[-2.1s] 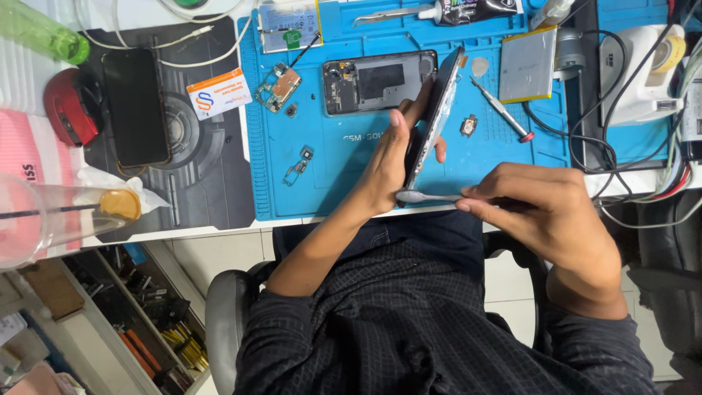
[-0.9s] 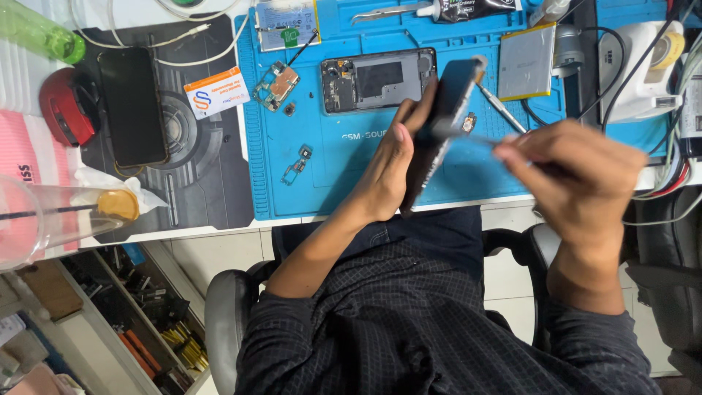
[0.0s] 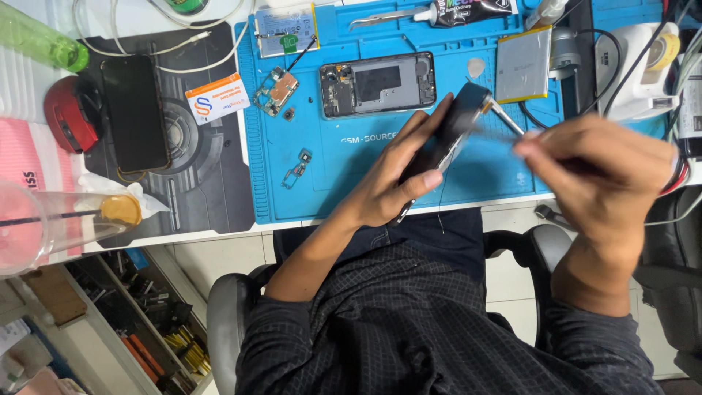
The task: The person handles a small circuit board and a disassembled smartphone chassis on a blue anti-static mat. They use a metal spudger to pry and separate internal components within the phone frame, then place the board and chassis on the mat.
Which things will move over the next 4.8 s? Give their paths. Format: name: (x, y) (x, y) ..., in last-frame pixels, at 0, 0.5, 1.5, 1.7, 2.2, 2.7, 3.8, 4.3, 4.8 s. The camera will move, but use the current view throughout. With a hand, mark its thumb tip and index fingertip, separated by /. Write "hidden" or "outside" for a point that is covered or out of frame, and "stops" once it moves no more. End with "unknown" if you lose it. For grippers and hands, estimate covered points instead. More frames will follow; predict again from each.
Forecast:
phone chassis with orange flex cables: (441, 148) (441, 148) (418, 124) (419, 127) (437, 148) (437, 153) (404, 162) (381, 153) (405, 158)
dark toothbrush: (516, 139) (511, 148) (453, 196) (449, 205) (499, 151) (525, 132) (523, 86) (490, 83) (480, 89)
left hand: (435, 181)/(443, 93) (413, 178)/(444, 94) (351, 129)/(437, 91) (354, 130)/(431, 90) (386, 155)/(448, 91) (407, 169)/(446, 94) (389, 134)/(417, 130) (366, 190)/(373, 124) (394, 190)/(402, 116)
right hand: (513, 147)/(536, 144) (506, 156)/(523, 155) (453, 207)/(463, 196) (449, 219)/(463, 210) (489, 155)/(510, 153) (511, 139)/(533, 141) (464, 123)/(458, 108) (474, 108)/(478, 82) (495, 99)/(482, 75)

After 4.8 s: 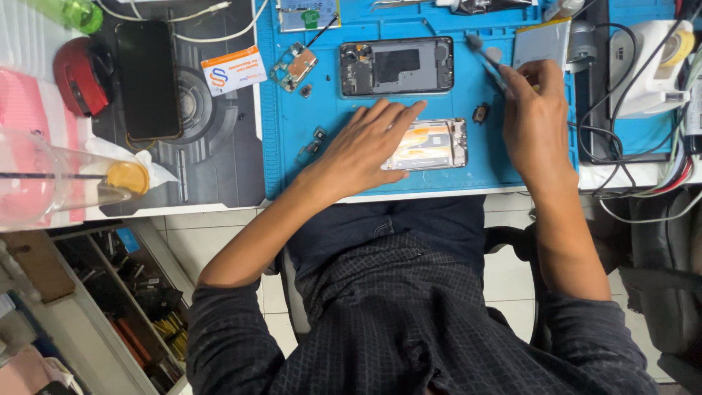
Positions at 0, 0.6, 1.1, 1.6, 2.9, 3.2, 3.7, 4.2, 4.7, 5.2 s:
small circuit board with copper shield: (294, 66) (294, 66) (294, 66) (294, 66) (289, 69) (284, 67) (276, 77) (281, 71) (281, 71) (287, 73)
tiny camera module: (306, 90) (306, 90) (306, 90) (306, 90) (310, 85) (308, 83) (318, 87) (410, 108) (430, 114) (409, 115)
left hand: (403, 178)/(418, 102) (370, 185)/(371, 91) (304, 169)/(305, 119) (288, 123)/(293, 80) (285, 97)/(282, 25) (281, 92)/(277, 21) (299, 102)/(295, 50) (409, 124)/(403, 91) (364, 101)/(383, 74) (283, 113)/(284, 43)
right hand: (511, 92)/(501, 67) (492, 104)/(486, 80) (427, 181)/(412, 110) (429, 182)/(419, 105) (305, 94)/(324, 81) (305, 89)/(321, 81) (322, 96)/(318, 81) (407, 108)/(394, 93) (430, 123)/(419, 114) (415, 125)/(411, 104)

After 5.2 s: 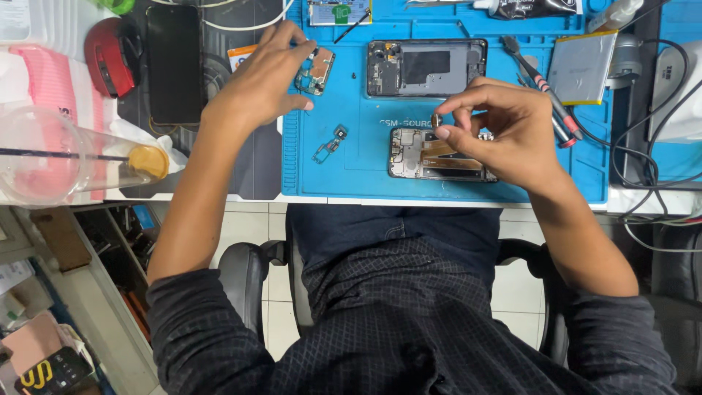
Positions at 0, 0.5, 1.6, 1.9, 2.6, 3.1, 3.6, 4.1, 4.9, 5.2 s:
dark toothbrush: (542, 86) (542, 86) (542, 86) (529, 84) (476, 142) (482, 130) (494, 141) (496, 139) (510, 146) (537, 135)
small circuit board with copper shield: (315, 70) (322, 77) (330, 75) stops
tiny camera module: (437, 121) (448, 121) (481, 137) (458, 121) (423, 84) (436, 95) (437, 99) (449, 101) (457, 96) (455, 96)
left hand: (307, 109)/(314, 40) (323, 113)/(321, 61) (466, 157)/(477, 135) (448, 137)/(465, 112) (420, 96)/(435, 70) (434, 107)/(442, 79) (438, 111)/(446, 87) (450, 114)/(455, 87) (456, 112)/(461, 83) (452, 111)/(464, 78)
right hand: (441, 131)/(439, 109) (448, 132)/(446, 112) (489, 133)/(453, 128) (520, 75)/(537, 59) (474, 144)/(475, 121) (477, 135)/(476, 112) (491, 146)/(491, 124) (496, 149)/(497, 128) (504, 150)/(506, 130) (530, 144)/(537, 124)

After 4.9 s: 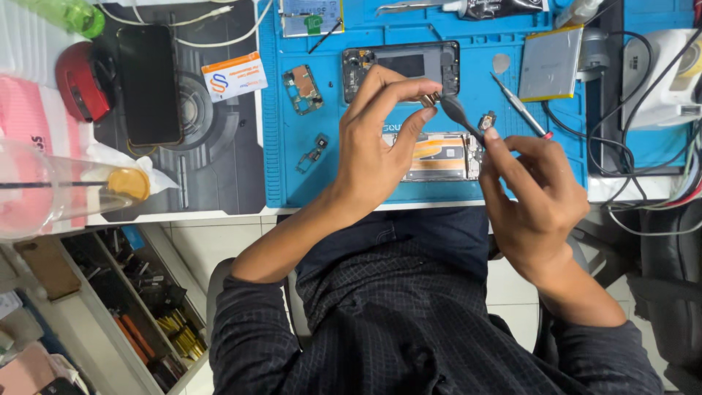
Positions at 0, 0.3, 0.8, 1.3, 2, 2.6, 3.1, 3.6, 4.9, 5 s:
dark toothbrush: (489, 144) (514, 131) (513, 107) (499, 110) (491, 151) (497, 141) (508, 139) (504, 150) (495, 70) (495, 73)
tiny camera module: (429, 100) (427, 100) (459, 130) (461, 127) (429, 111) (432, 108) (433, 120) (435, 127) (289, 87) (287, 86)
left hand: (431, 114)/(433, 86) (427, 114)/(435, 81) (450, 138)/(453, 81) (450, 149)/(454, 85) (429, 124)/(429, 106) (431, 119)/(437, 97) (431, 129)/(439, 107) (430, 134)/(442, 116) (299, 96)/(291, 77) (297, 95)/(290, 75)
right hand: (484, 148)/(483, 129) (508, 140)/(513, 121) (487, 134)/(481, 124) (476, 133)/(469, 139) (475, 141)/(476, 118) (482, 133)/(479, 118) (492, 147)/(485, 124) (496, 153)/(486, 135) (477, 57)/(479, 17) (418, 74)/(420, 43)

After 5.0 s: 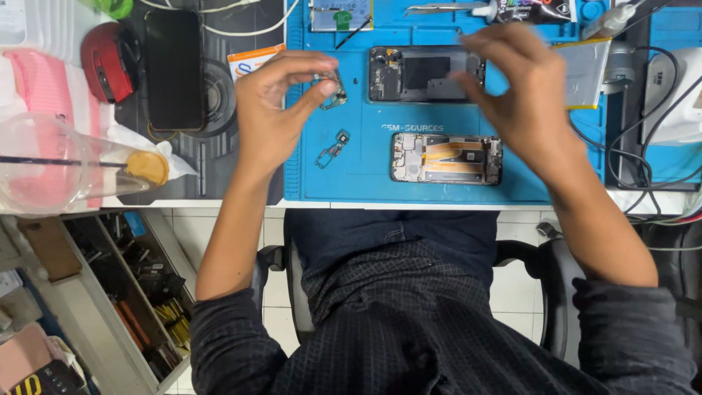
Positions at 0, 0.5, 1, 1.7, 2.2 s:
small circuit board with copper shield: (331, 88) (331, 88) (331, 88) (344, 82) (461, 100)
tiny camera module: (327, 77) (361, 83) (397, 65) (409, 99) (483, 79)
left hand: (335, 87)/(332, 67) (350, 96)/(356, 78) (342, 111)/(311, 23) (347, 115)/(336, 17) (444, 143)/(481, 11)
right hand: (455, 78)/(461, 47) (333, 76)/(338, 33) (380, 71)/(387, 47) (399, 102)/(395, 82) (490, 86)/(485, 74)

